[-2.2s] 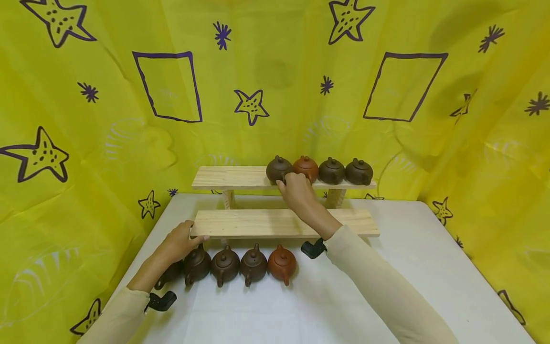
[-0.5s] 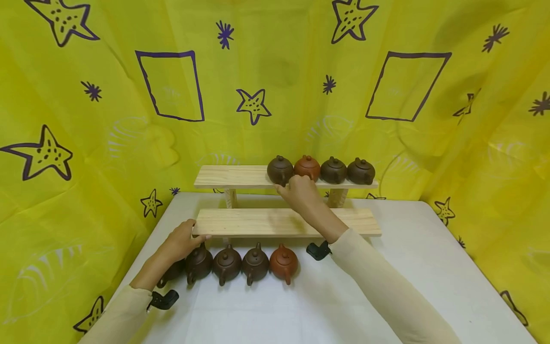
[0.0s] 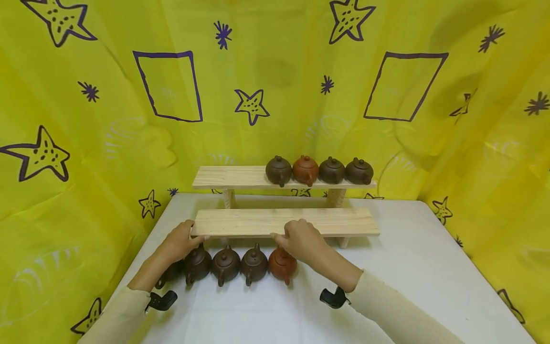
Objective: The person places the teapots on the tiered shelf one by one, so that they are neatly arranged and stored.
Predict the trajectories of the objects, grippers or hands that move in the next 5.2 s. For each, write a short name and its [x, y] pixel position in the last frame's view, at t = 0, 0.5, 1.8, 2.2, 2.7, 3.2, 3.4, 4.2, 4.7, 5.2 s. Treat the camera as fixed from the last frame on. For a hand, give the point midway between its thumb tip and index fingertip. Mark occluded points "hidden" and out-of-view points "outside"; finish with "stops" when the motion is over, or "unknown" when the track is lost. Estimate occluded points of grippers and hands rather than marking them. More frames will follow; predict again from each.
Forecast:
red clay teapot: [282, 264] [282, 264] [283, 262] [285, 262] [284, 255] [276, 235] [270, 225] [254, 183] [249, 172] [251, 171]
right hand: [285, 241] [289, 283] [291, 284] [293, 282] [294, 277] [286, 258] [280, 247] [260, 202] [253, 188] [253, 186]

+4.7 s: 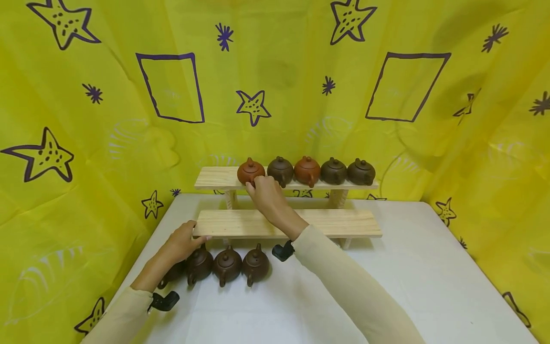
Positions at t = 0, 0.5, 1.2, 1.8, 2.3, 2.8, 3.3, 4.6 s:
dark brown clay teapot: [255, 265] [255, 265] [255, 265] [255, 265] [255, 265] [255, 265] [256, 266] [267, 271]
right hand: [255, 189] [255, 186] [255, 185] [256, 194] [255, 236] [258, 278] [268, 283] [280, 291]

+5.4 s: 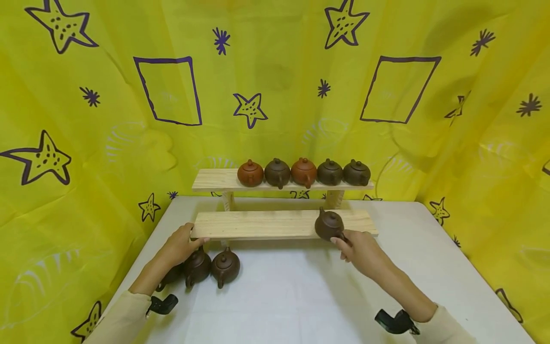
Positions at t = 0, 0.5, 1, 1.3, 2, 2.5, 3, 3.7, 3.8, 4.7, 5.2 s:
dark brown clay teapot: [329, 225] [358, 217] stops
dark brown clay teapot: [225, 267] [225, 267] [225, 267] [225, 267] [225, 267] [225, 267] [225, 267] [226, 266] [226, 266] [247, 265] [293, 230]
right hand: [340, 248] [367, 235] [368, 233] [368, 234] [340, 275] [269, 289] [231, 290] [235, 283] [237, 284] [262, 284] [305, 252]

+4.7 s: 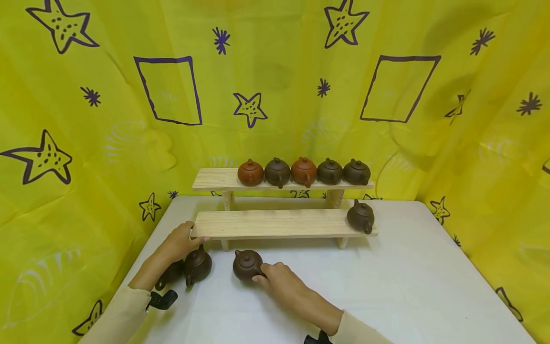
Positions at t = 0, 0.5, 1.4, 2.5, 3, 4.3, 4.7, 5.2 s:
dark brown clay teapot: [247, 265] [293, 230] [333, 217] stops
right hand: [262, 283] [305, 251] [340, 234] [323, 264] [246, 287] [196, 289] [205, 289] [211, 281]

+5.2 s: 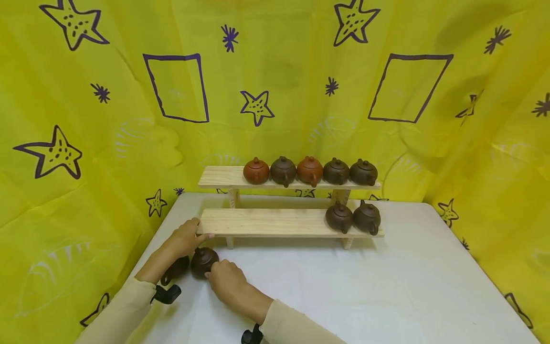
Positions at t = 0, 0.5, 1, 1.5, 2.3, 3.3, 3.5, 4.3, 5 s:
dark brown clay teapot: [205, 263] [222, 270] [247, 264] [277, 230] [310, 216] stops
right hand: [215, 278] [235, 285] [261, 281] [288, 251] [315, 232] [314, 249] [302, 261] [205, 294] [185, 284]

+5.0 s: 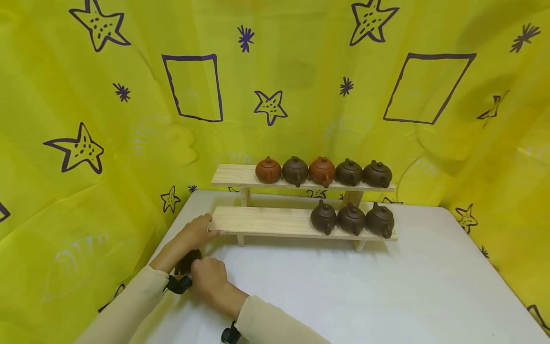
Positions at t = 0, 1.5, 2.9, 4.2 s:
dark brown clay teapot: [189, 261] [194, 263] [256, 237] [294, 215]
right hand: [197, 279] [206, 275] [269, 257] [296, 232]

